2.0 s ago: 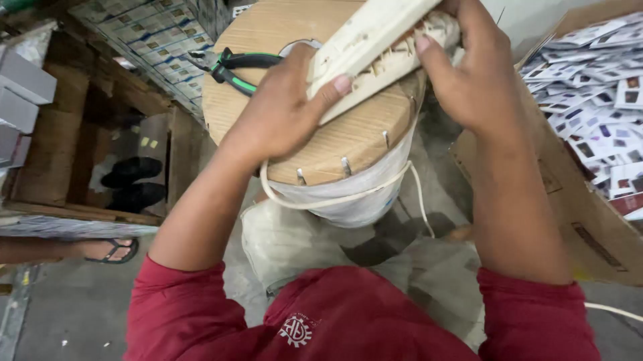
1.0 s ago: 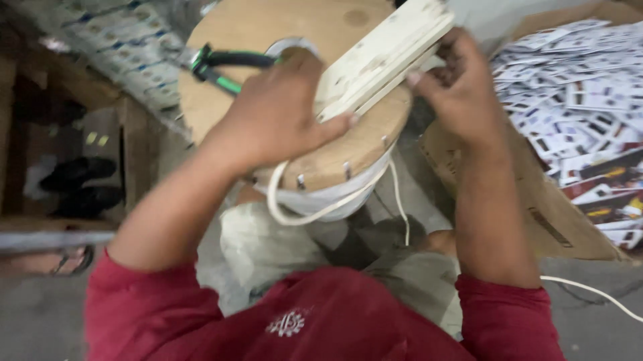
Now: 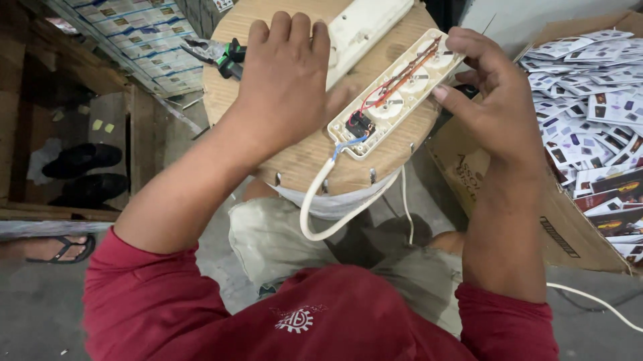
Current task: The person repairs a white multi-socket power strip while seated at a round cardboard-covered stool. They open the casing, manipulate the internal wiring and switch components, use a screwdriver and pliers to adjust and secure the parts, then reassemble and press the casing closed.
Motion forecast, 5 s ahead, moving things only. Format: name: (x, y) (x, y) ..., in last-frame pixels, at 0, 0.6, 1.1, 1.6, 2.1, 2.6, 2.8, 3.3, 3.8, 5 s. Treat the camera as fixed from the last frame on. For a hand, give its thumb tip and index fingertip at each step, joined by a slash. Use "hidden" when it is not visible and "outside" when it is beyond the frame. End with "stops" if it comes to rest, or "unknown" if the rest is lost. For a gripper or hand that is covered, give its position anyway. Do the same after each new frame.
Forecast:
white power strip body with wiring and cord: (395, 92) (405, 89) (408, 91) (406, 92) (407, 94) (406, 95) (403, 93) (404, 92) (403, 92) (394, 122)
left hand: (347, 87)/(314, 32) (383, 109)/(370, 100) (381, 99)/(369, 98) (384, 106)/(371, 104) (386, 107)/(375, 104) (385, 111)/(375, 104) (374, 114)/(375, 104) (366, 123)/(374, 110) (370, 130)/(377, 113) (349, 116)/(418, 98)
right hand: (439, 95)/(452, 47) (438, 92)/(448, 45) (437, 83)/(448, 43) (434, 83)/(447, 43) (433, 84)/(443, 43) (434, 84)/(442, 47) (433, 83)/(441, 47) (431, 83)/(439, 46) (433, 84)/(441, 46) (420, 75)/(399, 56)

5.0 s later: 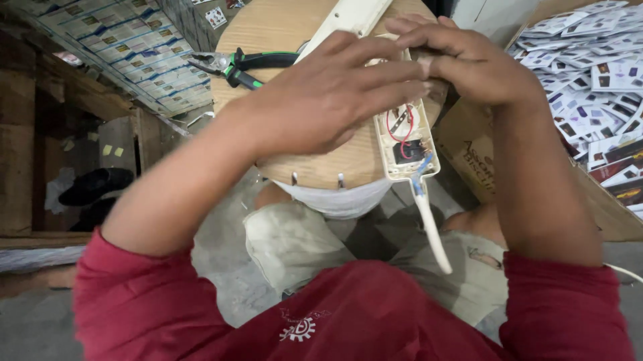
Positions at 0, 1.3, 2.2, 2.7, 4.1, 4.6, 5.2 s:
white power strip body with wiring and cord: (402, 114) (406, 83) (393, 77) (392, 75) (401, 68) (414, 58) (423, 55)
white power strip back cover: (350, 18) (350, 18) (318, 26) (328, 16) (367, 11) (374, 12) outside
left hand: (358, 112)/(426, 87) (390, 127)/(435, 22) (322, 50)/(292, 13) (331, 43)/outside (345, 50)/outside (354, 54)/outside (328, 10)/outside
right hand: (422, 66)/(400, 50) (448, 130)/(473, 46) (443, 109)/(447, 16) (443, 108)/(449, 0) (448, 106)/outside (449, 101)/outside (451, 102)/outside

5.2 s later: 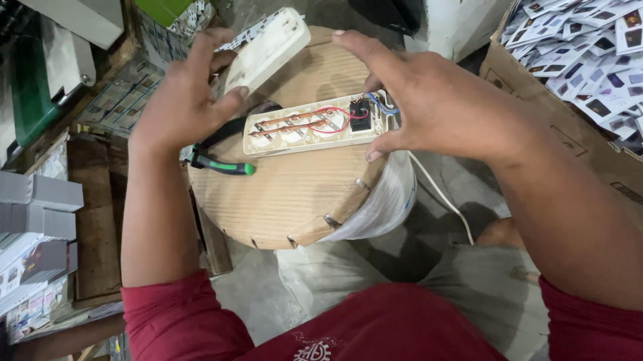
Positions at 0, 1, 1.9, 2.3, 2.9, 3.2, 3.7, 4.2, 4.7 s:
white power strip body with wiring and cord: (318, 124) (315, 125) (307, 130) (308, 130) (308, 127) (309, 125) (307, 127) (304, 119) (306, 121)
white power strip back cover: (263, 56) (259, 82) stops
left hand: (243, 94)/(225, 35) (355, 157)/(333, 95) (346, 155)/(334, 104) (345, 156)/(330, 103) (343, 154)/(331, 105) (343, 153)/(331, 103) (341, 156)/(329, 106) (332, 131)/(326, 93) (341, 130)/(332, 99)
right hand: (371, 153)/(339, 35) (370, 155)/(341, 41) (394, 112)/(384, 102) (393, 109)/(385, 100) (389, 111)/(385, 99) (390, 108)/(384, 98) (396, 112)/(390, 100) (389, 99)/(383, 87) (395, 100)/(389, 90)

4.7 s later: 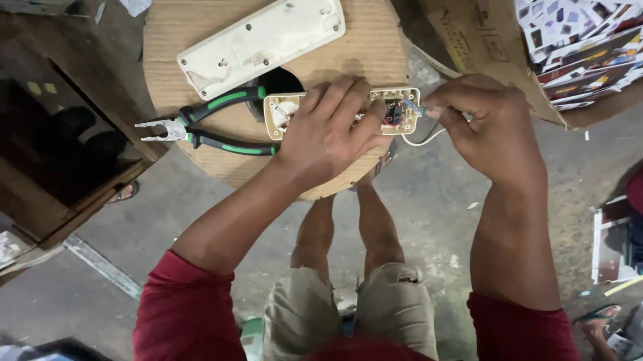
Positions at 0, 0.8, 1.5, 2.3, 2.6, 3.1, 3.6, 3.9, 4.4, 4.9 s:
white power strip body with wiring and cord: (342, 113) (348, 109) (352, 115) (359, 130) (355, 122) (361, 113) (367, 111) (361, 97) (298, 119) (226, 106)
small thin screwdriver: hidden (455, 101) (493, 204) (524, 303) (524, 319) hidden hidden hidden hidden hidden
left hand: (387, 139)/(378, 103) (389, 137)/(388, 103) (385, 140)/(393, 104) (380, 145)/(397, 98) (381, 141)/(398, 69) (365, 142)/(401, 65) (371, 135)/(412, 59) (362, 118)/(377, 81) (304, 141)/(315, 110) (254, 133)/(247, 94)
right hand: (434, 107)/(432, 100) (432, 109)/(443, 102) (481, 190)/(493, 180) (518, 298)/(518, 291) (520, 315)/(522, 310) (507, 322)/(506, 317) (464, 318)/(464, 313) (437, 333)/(438, 327) (438, 334)/(440, 326) (442, 336)/(445, 327)

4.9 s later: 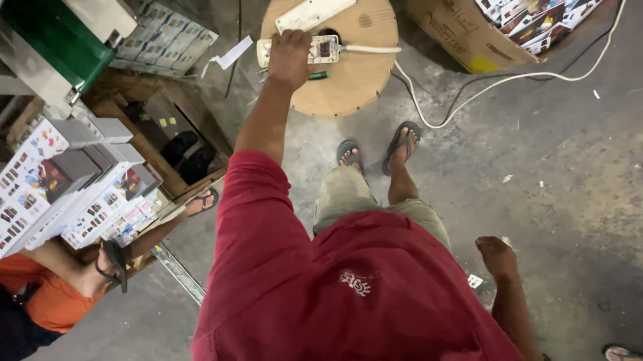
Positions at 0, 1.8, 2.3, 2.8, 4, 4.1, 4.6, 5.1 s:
left hand: (312, 67)/(309, 39) (538, 232)/(543, 215) outside outside outside outside outside outside
right hand: (478, 241)/(481, 238) outside unknown

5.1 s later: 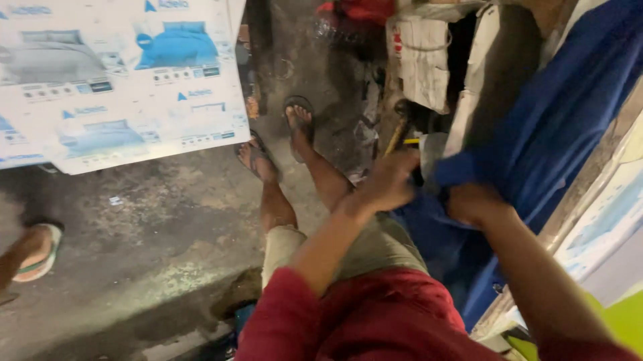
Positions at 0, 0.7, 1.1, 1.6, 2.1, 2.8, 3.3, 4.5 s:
blue cloth curtain: (522, 150) (488, 157) (486, 163) (484, 147) (486, 161) (482, 166) hidden (465, 136)
worn cardboard box with string: (437, 60) (397, 86) (394, 106) (376, 102) (386, 106) (380, 109) (379, 111) (382, 100)
red and grey sneaker: hidden (429, 70) (429, 70) (420, 71) (424, 83) (441, 83) hidden hidden
left hand: (404, 186)/(416, 155) (400, 118)/(382, 103) (366, 93)/(366, 93) (366, 94)/(366, 87) (372, 95)/(370, 86) (363, 97)/(365, 89) (366, 96)/(370, 93) (379, 90)/(377, 84)
right hand: (453, 205)/(453, 200) (391, 115)/(393, 116) (433, 106)/(436, 94) (394, 99)/(387, 93) (406, 116)/(400, 111) (405, 111)/(398, 107) unknown

